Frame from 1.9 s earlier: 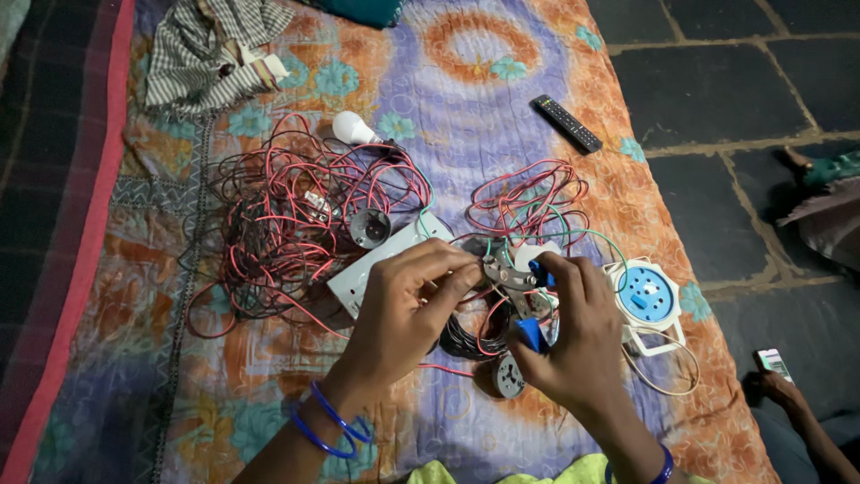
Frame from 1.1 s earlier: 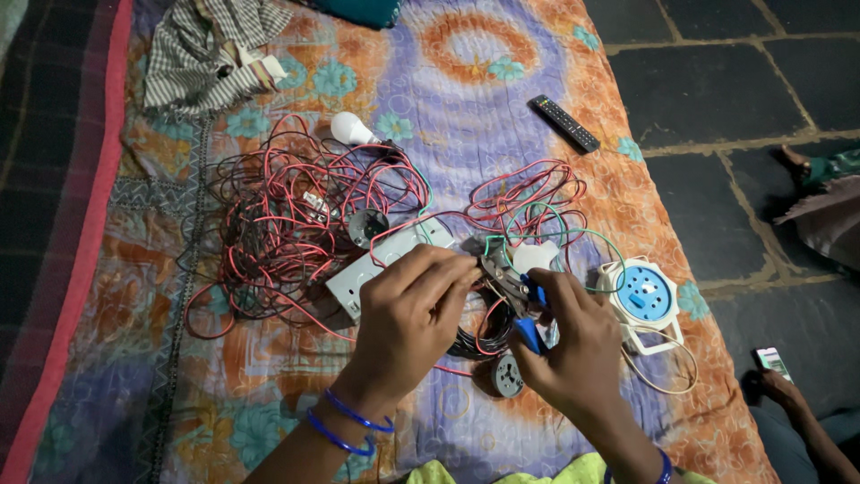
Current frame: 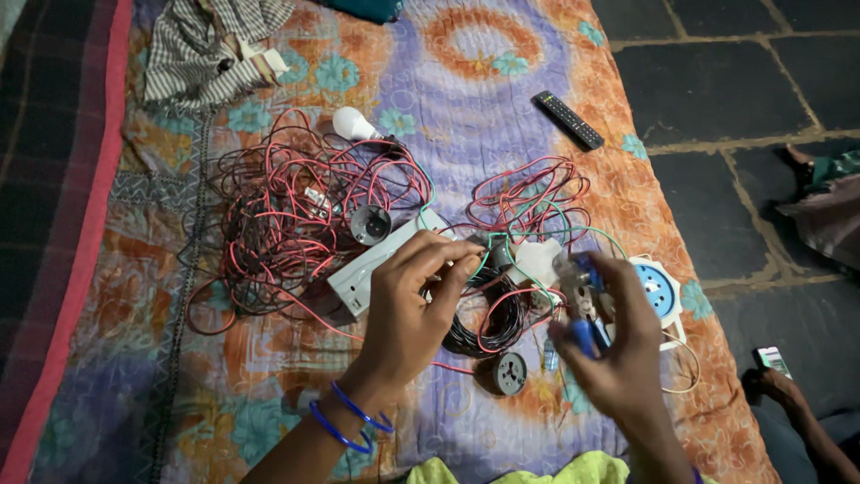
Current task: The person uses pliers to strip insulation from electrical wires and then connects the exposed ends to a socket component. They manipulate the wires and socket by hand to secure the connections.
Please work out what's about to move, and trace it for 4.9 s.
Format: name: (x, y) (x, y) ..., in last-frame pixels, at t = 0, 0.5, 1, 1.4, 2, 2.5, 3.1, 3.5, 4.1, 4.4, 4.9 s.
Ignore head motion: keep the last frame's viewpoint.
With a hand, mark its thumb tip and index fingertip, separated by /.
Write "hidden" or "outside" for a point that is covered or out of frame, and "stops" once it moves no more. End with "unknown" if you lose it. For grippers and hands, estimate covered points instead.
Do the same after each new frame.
blue-handled wire stripper: (580, 298) (536, 274) (541, 269) (548, 267) (550, 266) (551, 266) (556, 271) (573, 253) (544, 282) stops
red electrical wire: (482, 251) (478, 257) (483, 259) (484, 265) (486, 265) (489, 261) (491, 261) (491, 264) (503, 260) (504, 258) (499, 252)
left hand: (473, 262)/(478, 251) (469, 262)/(470, 260) (476, 263)/(474, 258) (475, 267)/(479, 270) (474, 268)/(481, 271) (476, 263)/(483, 266) (481, 263)/(484, 262) (480, 274)/(486, 270) (492, 272)/(495, 256) (494, 271)/(497, 255) (490, 264)/(493, 252)
right hand: (550, 324)/(581, 259) (572, 303)/(571, 226) (563, 295)/(574, 221) (577, 276)/(581, 229) (567, 278)/(584, 223) (558, 280)/(590, 226) (573, 272)/(594, 235) (574, 275)/(613, 201) (547, 328)/(575, 245) (542, 322)/(575, 242) (540, 317)/(574, 247)

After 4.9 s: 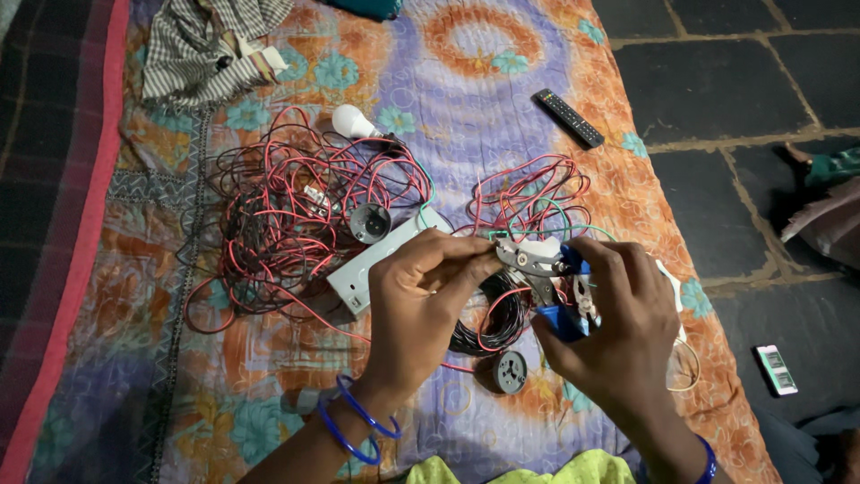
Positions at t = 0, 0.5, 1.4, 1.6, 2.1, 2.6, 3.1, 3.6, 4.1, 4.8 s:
blue-handled wire stripper: (543, 273) (551, 270) (545, 267) (563, 265) (564, 256) (562, 258) (557, 255) (558, 253) (548, 263) (601, 214)
red electrical wire: (497, 249) (497, 245) (502, 245) (500, 244) (499, 251) (498, 253) (495, 252) (492, 259) (494, 269) (497, 225)
left hand: (489, 262)/(492, 249) (490, 260)/(491, 249) (491, 263)/(495, 243) (487, 256)/(491, 243) (487, 259)/(494, 249) (485, 265)/(488, 257) (483, 261)/(482, 252) (489, 267)/(482, 263) (491, 283)/(474, 284) (489, 238)/(478, 242)
right hand: (539, 314)/(573, 244) (552, 297)/(582, 245) (544, 315)/(562, 239) (559, 299)/(598, 220) (597, 275)/(611, 210) (593, 293)/(601, 213) (595, 274)/(603, 218) (647, 254)/(592, 211) (607, 276)/(586, 230) (630, 227)/(622, 192)

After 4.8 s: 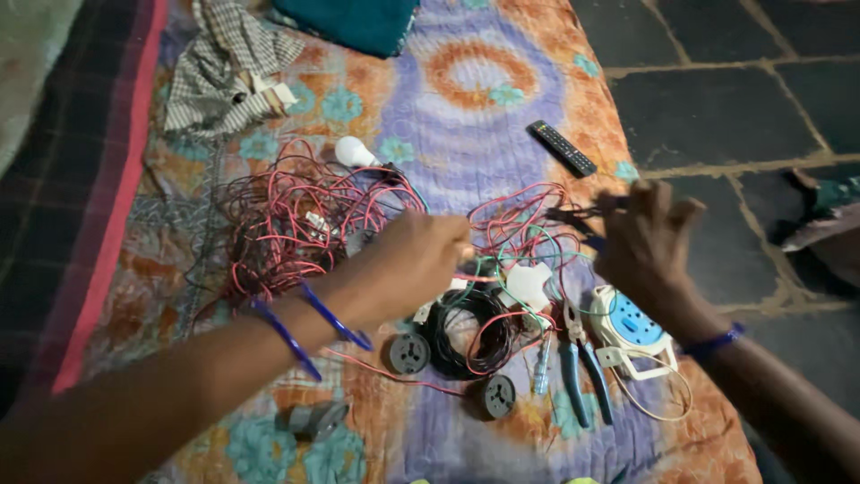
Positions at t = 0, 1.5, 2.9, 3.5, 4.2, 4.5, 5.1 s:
blue-handled wire stripper: (580, 223) (509, 279) (516, 279) (517, 280) (524, 281) stops
red electrical wire: (474, 235) (498, 230) (492, 238) (497, 245) (497, 240) (503, 246) (509, 237)
left hand: (467, 248)/(457, 252) (481, 246)/(492, 228) (475, 249)/(485, 237) (473, 256)/(490, 240) (468, 253)/(490, 235) (471, 259)/(495, 242) (488, 243)/(505, 231)
right hand: (609, 236)/(600, 202) (507, 343)/(477, 281) (502, 315)/(526, 299) (497, 316)/(522, 255) (513, 321)/(517, 283) (545, 340)/(495, 302) (554, 311)/(521, 277)

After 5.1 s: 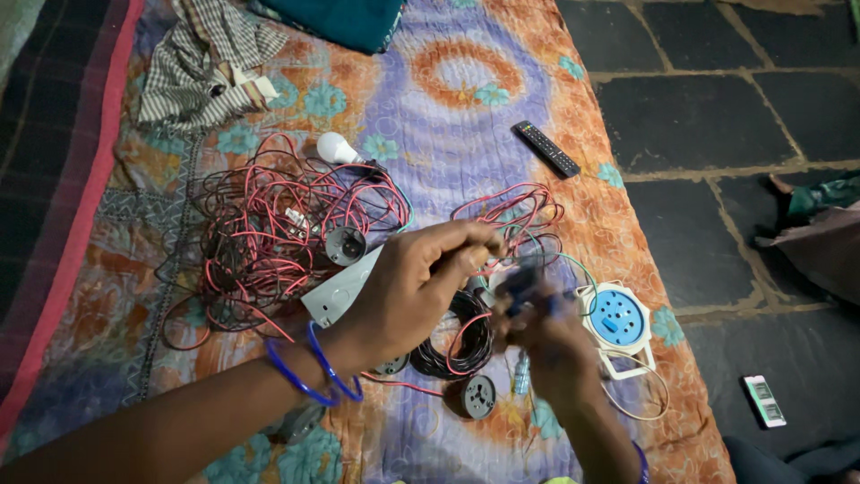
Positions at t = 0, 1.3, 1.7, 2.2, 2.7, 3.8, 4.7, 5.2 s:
blue-handled wire stripper: (521, 289) (506, 302) (508, 302) (511, 301) (525, 285) (510, 280) (631, 262) (487, 319)
red electrical wire: (500, 247) (491, 263) (491, 264) (492, 265) (486, 253) (487, 248) (444, 284) (465, 279)
left hand: (479, 252)/(497, 241) (473, 275)/(481, 260) (474, 278)/(483, 262) (477, 279)/(483, 261) (472, 263)/(480, 255) (473, 255)/(483, 241) (429, 291)/(438, 297) (455, 287)/(459, 281)
right hand: (544, 322)/(513, 287) (522, 356)/(502, 293) (514, 359)/(499, 294) (502, 357)/(498, 301) (513, 316)/(527, 273) (512, 325)/(486, 298) (634, 291)/(601, 254) (491, 368)/(470, 318)

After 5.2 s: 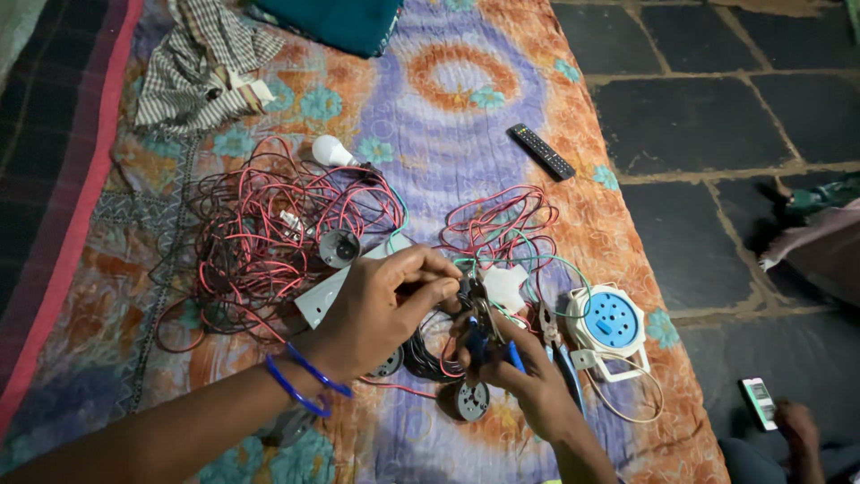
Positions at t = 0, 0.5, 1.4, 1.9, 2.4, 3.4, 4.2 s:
blue-handled wire stripper: (484, 320) (484, 321) (485, 309) (488, 293) (478, 249) (489, 240) (505, 274)
red electrical wire: (461, 280) (464, 276) (468, 273) (470, 256) (453, 214) (468, 209) (427, 236)
left hand: (451, 287)/(455, 282) (449, 286)/(453, 280) (461, 278)/(458, 275) (462, 263)/(460, 258) (451, 221)/(449, 215) (465, 211)/(461, 207) (419, 243)/(418, 236)
right hand: (488, 368)/(467, 319) (486, 372)/(459, 333) (492, 353)/(487, 301) (487, 336)/(469, 290) (478, 277)/(489, 243) (484, 264)/(483, 249) (489, 290)/(499, 247)

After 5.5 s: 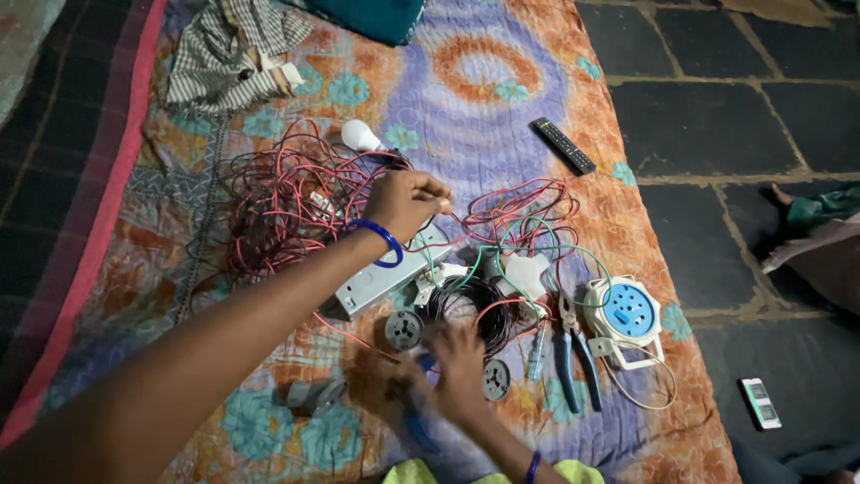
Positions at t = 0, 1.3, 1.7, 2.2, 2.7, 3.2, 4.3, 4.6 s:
left hand: (447, 202)/(445, 194) (435, 200)/(438, 200) (445, 213)/(450, 209) (444, 206)/(448, 205) (446, 208)/(445, 210) (446, 218)/(457, 219) (453, 222)/(452, 216) (448, 214)/(447, 211)
right hand: (409, 364)/(421, 331) (451, 226)/(452, 220) (451, 225)/(457, 221) (453, 217)/(459, 215) (450, 222)/(457, 223) (463, 222)/(460, 220) (536, 234)/(531, 241) (569, 356)/(591, 339)

